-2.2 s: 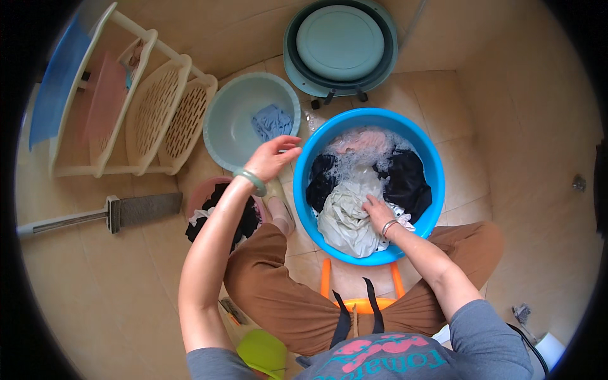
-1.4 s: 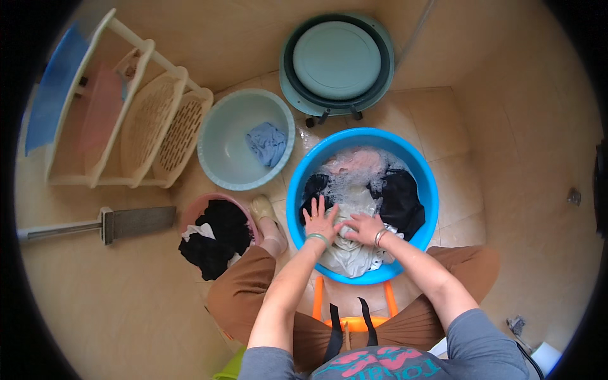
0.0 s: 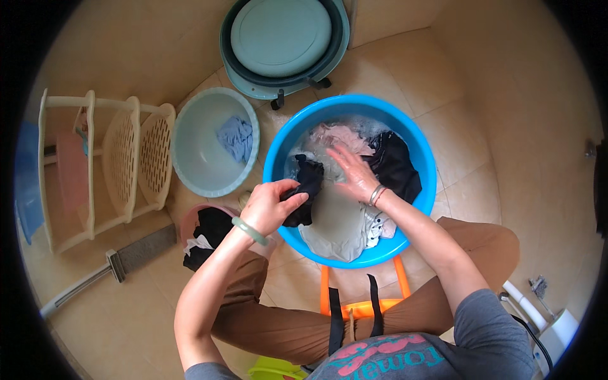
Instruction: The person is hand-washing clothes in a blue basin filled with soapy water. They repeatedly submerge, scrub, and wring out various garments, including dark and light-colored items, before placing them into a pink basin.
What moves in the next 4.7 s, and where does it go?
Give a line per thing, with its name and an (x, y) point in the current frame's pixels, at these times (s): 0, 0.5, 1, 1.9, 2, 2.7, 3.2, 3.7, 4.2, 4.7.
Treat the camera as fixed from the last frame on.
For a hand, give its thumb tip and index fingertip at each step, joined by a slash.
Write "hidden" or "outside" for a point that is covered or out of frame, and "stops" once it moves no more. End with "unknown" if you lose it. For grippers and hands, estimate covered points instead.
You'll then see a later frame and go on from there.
dark navy garment: (304, 188) (296, 183) (302, 162) (313, 163) (313, 161) (322, 177) (318, 173) (313, 167) (317, 176) (312, 176)
left hand: (305, 198)/(299, 193) (247, 169)/(260, 162) (308, 173)/(278, 166) (305, 159)/(315, 146) (306, 165)/(318, 151) (304, 177)/(309, 174) (309, 175)/(302, 171) (302, 172)/(321, 161) (300, 177)/(312, 168) (302, 187)/(294, 181)
right hand: (337, 186)/(329, 151) (349, 155)/(344, 134) (323, 162)/(321, 132) (306, 233)/(307, 222) (299, 234)/(298, 220) (318, 153)/(325, 155) (323, 163)/(319, 153) (313, 230)/(303, 221) (297, 183)/(303, 184) (327, 183)/(311, 169)

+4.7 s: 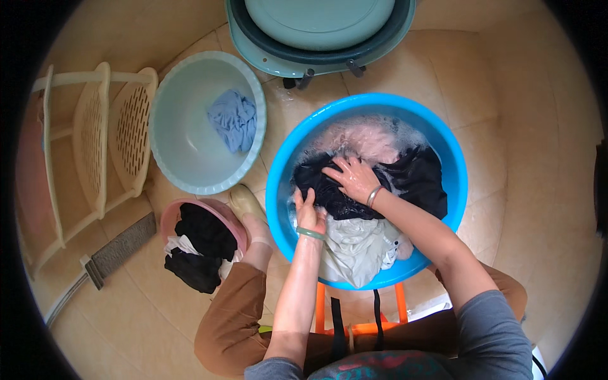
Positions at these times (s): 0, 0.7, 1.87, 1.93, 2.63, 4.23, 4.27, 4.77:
dark navy garment: (334, 190) (352, 208) (339, 193) (340, 193) (360, 204) (364, 201) (362, 202) (339, 180)
left hand: (311, 189)/(301, 178) (327, 184)/(342, 176) (313, 173)/(317, 164) (308, 168)/(322, 162) (321, 194)/(337, 181) (323, 190)/(321, 193) (324, 193)/(322, 198) (337, 194)/(305, 167)
right hand: (341, 187)/(325, 169) (320, 271)/(321, 260) (325, 169)/(332, 158) (319, 183)/(327, 172) (323, 232)/(333, 233) (389, 196)/(392, 162) (382, 197)/(383, 164) (347, 183)/(333, 149)

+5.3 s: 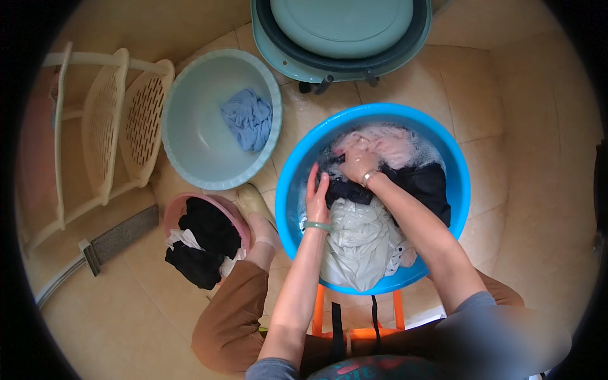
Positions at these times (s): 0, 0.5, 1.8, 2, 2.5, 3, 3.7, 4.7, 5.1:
dark navy garment: (347, 188) (364, 208) (351, 204) (361, 206) (352, 201) (340, 200) (367, 208) (361, 209) (391, 254)
left hand: (322, 176)/(313, 164) (338, 192)/(344, 177) (328, 179)/(328, 167) (332, 191)/(337, 178) (321, 192)/(312, 188) (320, 175)/(322, 174) (340, 198)/(348, 194) (331, 211)/(312, 191) (353, 210)/(338, 188)
right hand: (342, 166)/(332, 152) (323, 263)/(320, 254) (328, 265)/(328, 257) (318, 259)/(320, 248) (362, 158)/(368, 151) (339, 173)/(340, 166) (323, 232)/(336, 233) (398, 196)/(397, 196) (421, 330)/(401, 308)

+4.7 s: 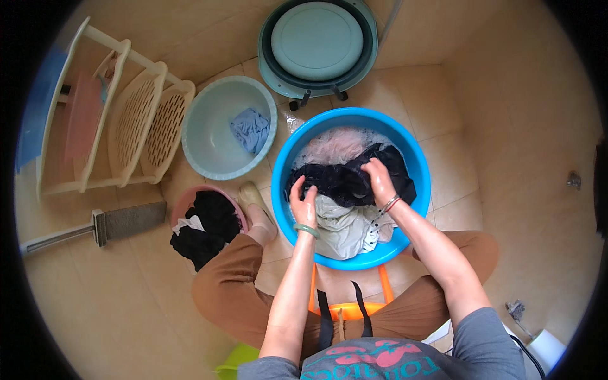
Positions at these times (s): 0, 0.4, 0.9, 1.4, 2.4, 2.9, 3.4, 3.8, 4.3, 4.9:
dark navy garment: (338, 182) (359, 198) (355, 192) (355, 195) (365, 198) (345, 191) (355, 192) (371, 188) (371, 188) (365, 190)
left hand: (316, 187)/(302, 175) (334, 188)/(321, 171) (327, 185)/(342, 177) (333, 178)/(365, 171) (337, 189)/(354, 182) (339, 186)/(340, 179) (307, 178)/(310, 176) (324, 187)/(331, 187) (362, 204)/(355, 197) (350, 199)/(341, 185)
right hand: (364, 167)/(364, 169) (375, 202)/(357, 189) (374, 186)/(379, 166) (369, 186)/(354, 185) (389, 171)/(371, 176) (367, 188)/(373, 181) (400, 159)/(400, 165) (427, 150)/(417, 154) (409, 158)/(397, 157) (389, 176)/(390, 172)

